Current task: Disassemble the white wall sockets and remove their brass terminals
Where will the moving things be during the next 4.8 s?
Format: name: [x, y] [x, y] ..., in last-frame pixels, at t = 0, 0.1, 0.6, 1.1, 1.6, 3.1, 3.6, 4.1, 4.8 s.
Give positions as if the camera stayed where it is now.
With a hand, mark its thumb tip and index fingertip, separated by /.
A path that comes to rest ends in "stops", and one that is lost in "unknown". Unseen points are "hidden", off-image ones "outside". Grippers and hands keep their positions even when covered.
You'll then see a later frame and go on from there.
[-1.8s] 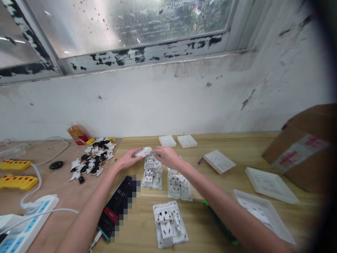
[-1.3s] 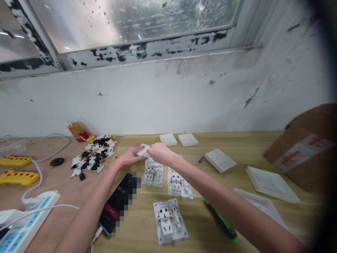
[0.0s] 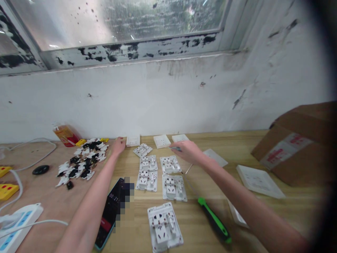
small teal screwdriver: [175, 148] [194, 154] [249, 227] outside outside [185, 245] [190, 221] [183, 206] [176, 217]
white socket module: [165, 226] [165, 226] [165, 226] [163, 229] [147, 235] [159, 219] [158, 221] [160, 223] [159, 220]
white socket faceplate: [238, 214] [238, 214] [260, 220] outside [197, 250] outside stops
right hand: [172, 149]/[170, 148] [191, 153]/[186, 150] [244, 231]/[239, 217] outside outside/[190, 248] [182, 247]/[188, 246] [185, 224]/[177, 216] [175, 209]/[175, 198] [173, 217]/[173, 219]

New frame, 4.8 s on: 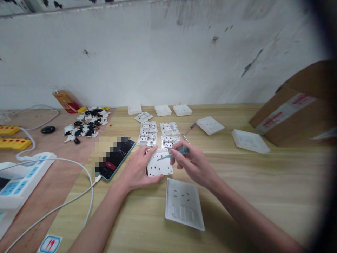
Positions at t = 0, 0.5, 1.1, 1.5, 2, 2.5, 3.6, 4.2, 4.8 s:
small teal screwdriver: [175, 153] [170, 162] [171, 165] [171, 164] [168, 167] [148, 160] [164, 144] [159, 147] [166, 138]
white socket module: [160, 163] [159, 164] [159, 164] [158, 164] [156, 164] [151, 170] [160, 162] [161, 167] [161, 163]
left hand: [161, 176]/[161, 147] [162, 177]/[160, 149] [164, 177]/[159, 151] [163, 177]/[158, 151] [161, 176]/[157, 151] [156, 175]/[154, 156] [163, 176]/[157, 146] [162, 177]/[159, 154] [163, 176]/[160, 148]
right hand: [173, 152]/[172, 156] [165, 161]/[168, 163] [165, 165]/[169, 166] [166, 164]/[169, 166] [163, 170]/[165, 169] [147, 162]/[148, 161] [160, 144]/[163, 147] [152, 149]/[157, 150] [159, 138]/[162, 142]

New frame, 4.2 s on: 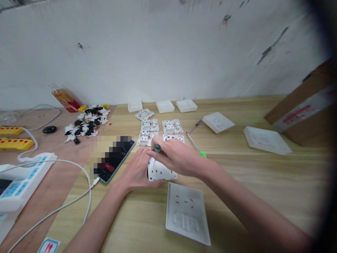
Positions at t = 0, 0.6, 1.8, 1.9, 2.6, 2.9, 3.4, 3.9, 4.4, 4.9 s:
small teal screwdriver: [157, 149] [165, 140] [141, 165] [140, 165] [140, 163] [160, 160] [187, 153] [181, 157] [179, 176] [192, 180]
white socket module: [161, 169] [161, 165] hidden hidden [153, 177] [158, 171] [161, 164] [161, 168] [159, 162] [159, 164]
left hand: [162, 181]/[159, 155] [163, 180]/[160, 149] [161, 176]/[159, 161] [161, 176]/[159, 161] [161, 179]/[160, 161] [166, 182]/[163, 157] [160, 190]/[151, 161] [166, 183]/[162, 153] [162, 176]/[157, 147] [160, 175]/[157, 149]
right hand: [150, 152]/[156, 152] [157, 141]/[161, 143] [139, 167]/[142, 167] [139, 167]/[142, 167] [137, 164]/[140, 163] [151, 164]/[155, 165] [183, 156]/[180, 154] [182, 160]/[176, 154] [173, 180]/[175, 179] [178, 173]/[185, 179]

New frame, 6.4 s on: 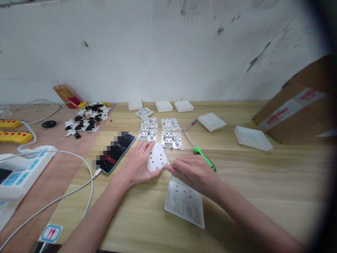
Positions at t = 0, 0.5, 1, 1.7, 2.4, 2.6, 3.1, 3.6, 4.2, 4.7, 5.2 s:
small teal screwdriver: hidden [181, 160] [171, 165] [162, 169] [169, 160] [169, 160] [181, 152] [171, 174] [175, 171] [171, 164] [169, 171]
right hand: [168, 166]/[180, 175] [171, 155]/[178, 165] [165, 167]/[166, 162] [163, 177]/[163, 181] [164, 160]/[166, 166] [163, 158]/[165, 163] [172, 154]/[175, 151] [166, 175]/[160, 169] [172, 173]/[163, 169] [167, 166]/[169, 165] [168, 172]/[170, 177]

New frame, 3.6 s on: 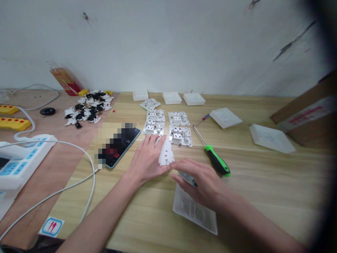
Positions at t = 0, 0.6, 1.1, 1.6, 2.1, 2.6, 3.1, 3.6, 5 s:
small teal screwdriver: [184, 176] [187, 172] [183, 164] [181, 172] [173, 174] [175, 174] [181, 162] [182, 164] [191, 157]
white socket module: [166, 153] [165, 152] [166, 156] [167, 158] [167, 158] [167, 158] [168, 159] [169, 160] [150, 139]
left hand: [171, 162]/[167, 136] [174, 162]/[166, 135] [175, 170]/[171, 141] [171, 172]/[172, 143] [169, 170]/[170, 144] [172, 172]/[170, 144] [173, 171]/[171, 145] [173, 172]/[172, 143] [147, 131]/[155, 126]
right hand: [177, 176]/[172, 169] [183, 174]/[173, 168] [179, 166]/[180, 165] [181, 173]/[182, 179] [182, 181]/[180, 192] [179, 176]/[182, 185] [178, 162]/[180, 165] [177, 165]/[180, 166] [198, 163]/[194, 163]

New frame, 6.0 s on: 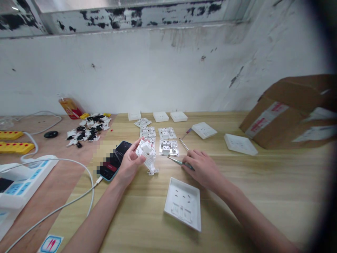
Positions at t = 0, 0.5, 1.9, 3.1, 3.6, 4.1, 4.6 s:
small teal screwdriver: [181, 163] [174, 164] [184, 159] [185, 153] [180, 156] [183, 162] [178, 166]
white socket module: [146, 152] [137, 157] [161, 159] [163, 162] [164, 163] [162, 161] [161, 162]
left hand: [145, 155]/[144, 138] [141, 146]/[140, 139] [162, 170]/[160, 146] [163, 172]/[162, 147] [163, 174]/[164, 148] [163, 173]/[161, 147] [163, 174]/[159, 150]
right hand: [184, 164]/[185, 165] [176, 163]/[174, 165] [182, 161]/[177, 158] [187, 155]/[186, 155] [181, 158]/[181, 156] [184, 163]/[184, 164] [179, 168]/[176, 170]

